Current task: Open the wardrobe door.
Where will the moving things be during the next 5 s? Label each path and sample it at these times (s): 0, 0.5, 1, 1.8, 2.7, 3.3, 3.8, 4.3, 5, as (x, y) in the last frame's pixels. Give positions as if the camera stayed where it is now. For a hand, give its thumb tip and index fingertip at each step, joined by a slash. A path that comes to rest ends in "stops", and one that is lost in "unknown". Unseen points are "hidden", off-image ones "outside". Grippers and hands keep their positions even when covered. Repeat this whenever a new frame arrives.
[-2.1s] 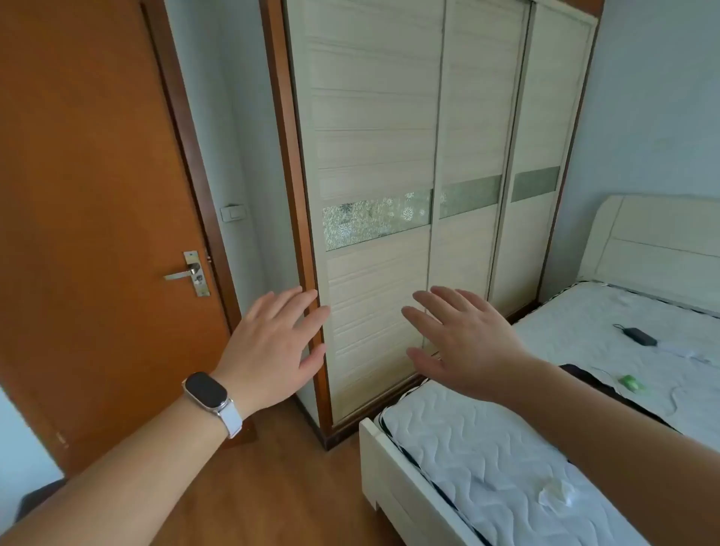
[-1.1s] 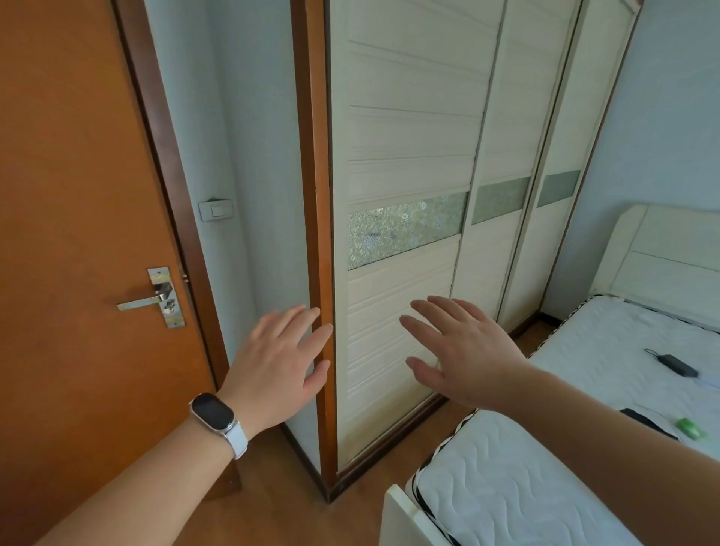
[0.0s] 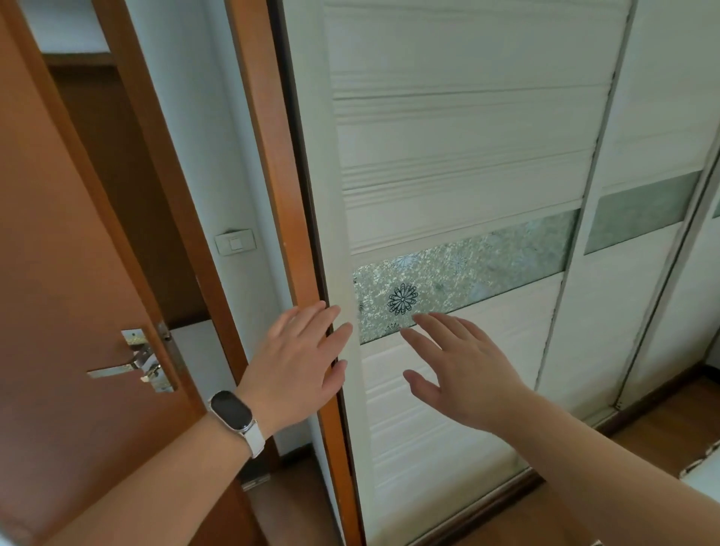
cream sliding wardrobe door: (464, 221) (464, 221) (464, 220) (477, 215) (538, 196) (565, 189) (577, 180) (589, 173) (638, 163)
left hand: (340, 363)/(343, 329) (346, 260)/(349, 240) (346, 259)/(346, 238) (374, 254)/(376, 228) (458, 235)/(464, 212) (492, 228)/(499, 208) (514, 223)/(519, 211) (533, 217)/(539, 206) (574, 209)/(580, 196)
right hand: (411, 371)/(411, 332) (377, 271)/(380, 243) (362, 251)/(372, 221) (385, 245)/(394, 211) (470, 224)/(480, 193) (504, 216)/(514, 187) (522, 211)/(534, 182) (541, 206)/(554, 179) (583, 197)/(595, 171)

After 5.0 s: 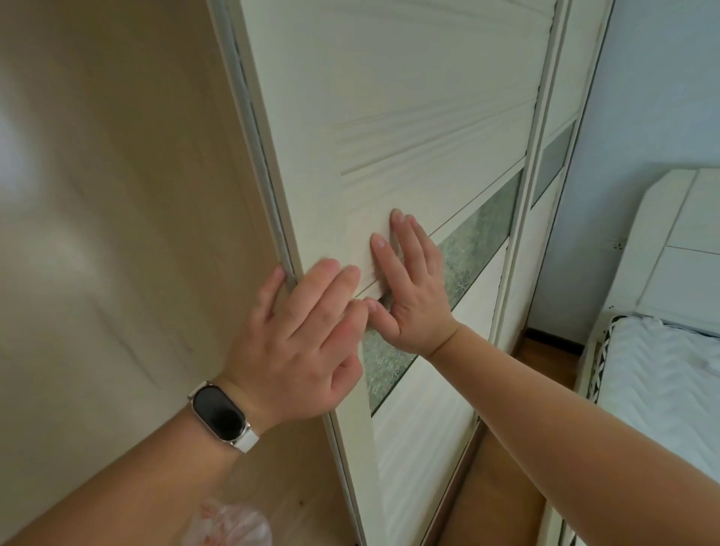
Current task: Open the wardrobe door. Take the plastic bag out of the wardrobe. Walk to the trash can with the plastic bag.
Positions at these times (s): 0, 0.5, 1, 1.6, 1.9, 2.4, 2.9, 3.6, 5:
cream sliding wardrobe door: (452, 203) (474, 187) (424, 228) (424, 228) (424, 228) hidden hidden hidden hidden
white plastic bag with red print: (228, 529) (228, 529) (228, 529) (228, 529) (228, 529) (228, 529) outside outside outside
left hand: (346, 328)/(352, 293) (355, 325)/(359, 295) (262, 469)/(274, 419) outside outside outside outside outside outside
right hand: (362, 287)/(372, 222) (374, 281)/(386, 227) (342, 416)/(345, 360) outside outside outside outside outside outside

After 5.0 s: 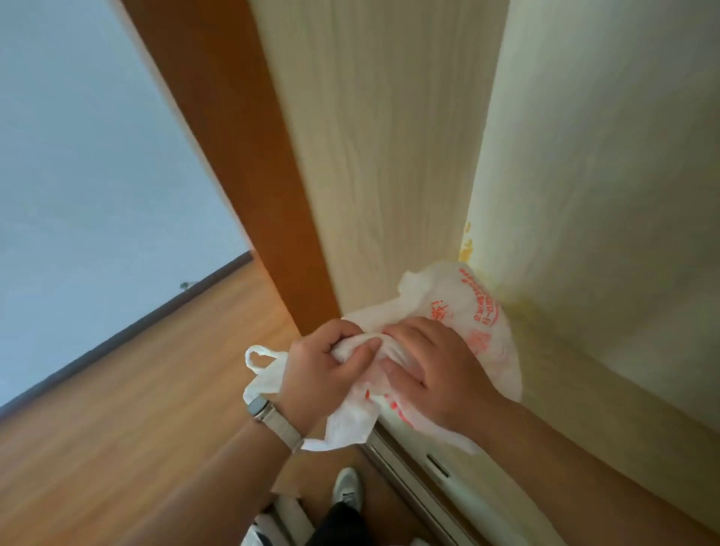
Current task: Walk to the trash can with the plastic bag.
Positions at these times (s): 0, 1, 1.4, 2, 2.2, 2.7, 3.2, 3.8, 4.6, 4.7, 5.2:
white plastic bag with red print: (388, 355) outside outside outside outside outside outside outside hidden hidden hidden
left hand: (376, 342)/(368, 342) outside outside outside outside outside outside outside unknown
right hand: (388, 363)/(383, 332) (17, 388)/(14, 367) outside outside outside outside outside outside unknown

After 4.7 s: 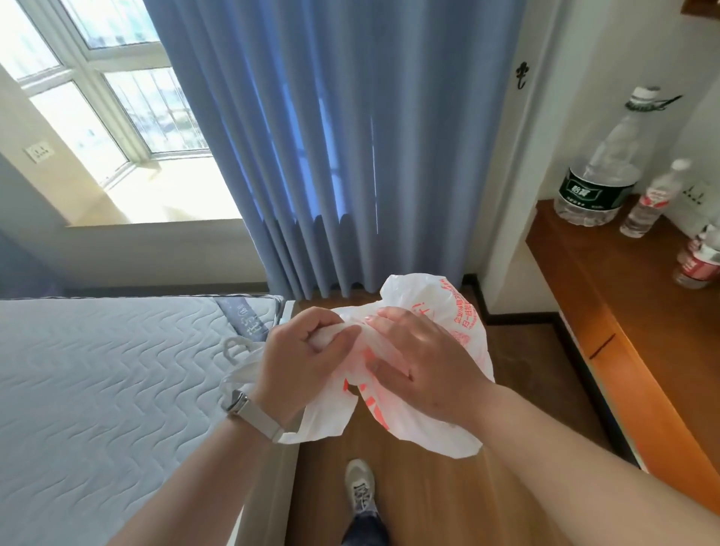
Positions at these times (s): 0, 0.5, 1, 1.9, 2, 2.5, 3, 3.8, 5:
white plastic bag with red print: (366, 352) (309, 215) (304, 169) (233, 143) (215, 142) (156, 145) (125, 135) (91, 135) outside
left hand: (355, 329)/(350, 327) (298, 200)/(292, 198) (296, 160)/(292, 157) (222, 130)/(218, 139) (203, 129)/(200, 138) (140, 131)/(138, 138) (112, 119)/(110, 126) (79, 120)/(76, 129) outside
right hand: (370, 355)/(366, 318) (313, 216)/(314, 201) (307, 169)/(304, 160) (235, 138)/(222, 139) (217, 140)/(204, 139) (158, 146)/(142, 144) (128, 137)/(114, 139) (93, 137)/(82, 138) outside

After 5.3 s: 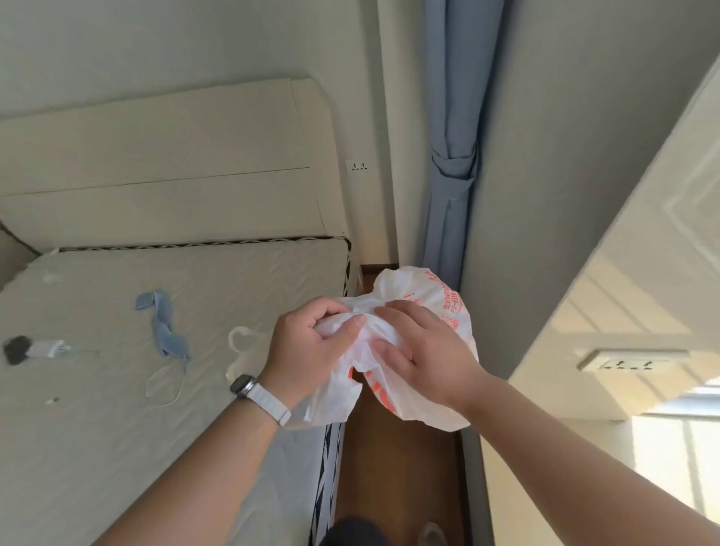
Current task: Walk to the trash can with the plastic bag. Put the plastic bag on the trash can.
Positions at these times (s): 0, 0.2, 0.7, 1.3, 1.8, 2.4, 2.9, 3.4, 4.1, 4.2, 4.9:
white plastic bag with red print: (366, 341) (368, 307) (359, 229) (375, 261) (391, 311) (402, 326) (407, 324) (406, 323) stops
left hand: (362, 317)/(352, 318) (362, 286)/(357, 285) (355, 211)/(350, 207) (368, 248)/(366, 249) (393, 296)/(391, 297) (408, 319)/(406, 316) (404, 314)/(402, 314) (408, 306)/(407, 313) (401, 312)/(401, 314) (396, 304)/(394, 307) (403, 312)/(402, 313)
right hand: (380, 342)/(377, 311) (381, 307)/(380, 281) (370, 234)/(373, 225) (380, 263)/(385, 259) (396, 310)/(399, 307) (406, 324)/(408, 326) (420, 321)/(421, 321) (419, 315)/(418, 313) (430, 310)/(430, 314) (435, 311)/(435, 315) (431, 314)/(427, 312)

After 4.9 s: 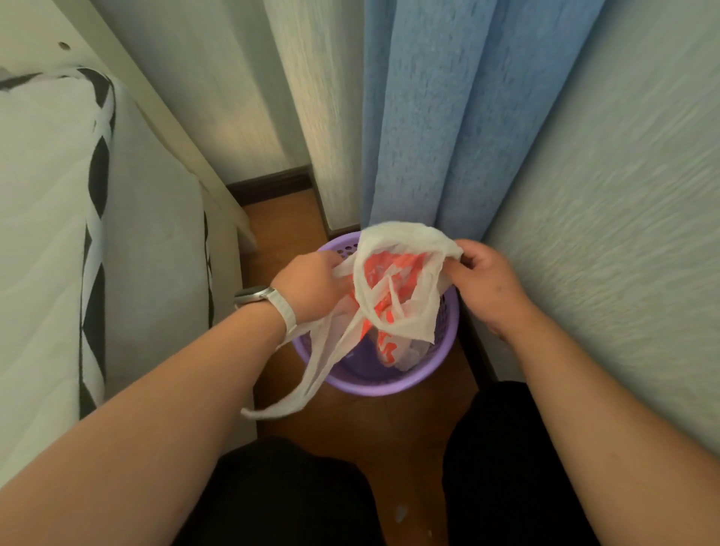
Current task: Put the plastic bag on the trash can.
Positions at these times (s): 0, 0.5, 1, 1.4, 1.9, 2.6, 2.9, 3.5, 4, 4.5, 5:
white plastic bag with red print: (385, 293) (368, 293) (357, 309) (368, 294) (378, 302) (370, 293) (369, 295) (370, 299) (369, 322) (361, 278) (361, 263)
purple plastic trash can: (376, 324) (376, 324) (376, 324) (376, 324) (376, 324) (376, 324) (376, 324) (376, 324) (371, 354) (366, 350) (371, 345)
left hand: (352, 271)/(349, 277) (281, 223)/(295, 223) (325, 237)/(334, 242) (279, 219)/(287, 227) (373, 312)/(378, 290) (328, 270)/(323, 245) (321, 272)/(316, 270) (366, 333)/(360, 323) (371, 412)/(360, 379) (341, 324)/(340, 314) (366, 314)/(363, 292)
right hand: (438, 257)/(428, 254) (463, 274)/(454, 273) (350, 257)/(338, 259) (417, 294)/(423, 246) (405, 290)/(414, 235) (408, 277)/(410, 259) (413, 283)/(414, 278) (406, 312)/(405, 276) (418, 373)/(407, 335) (408, 332)/(417, 324) (391, 311)/(401, 305)

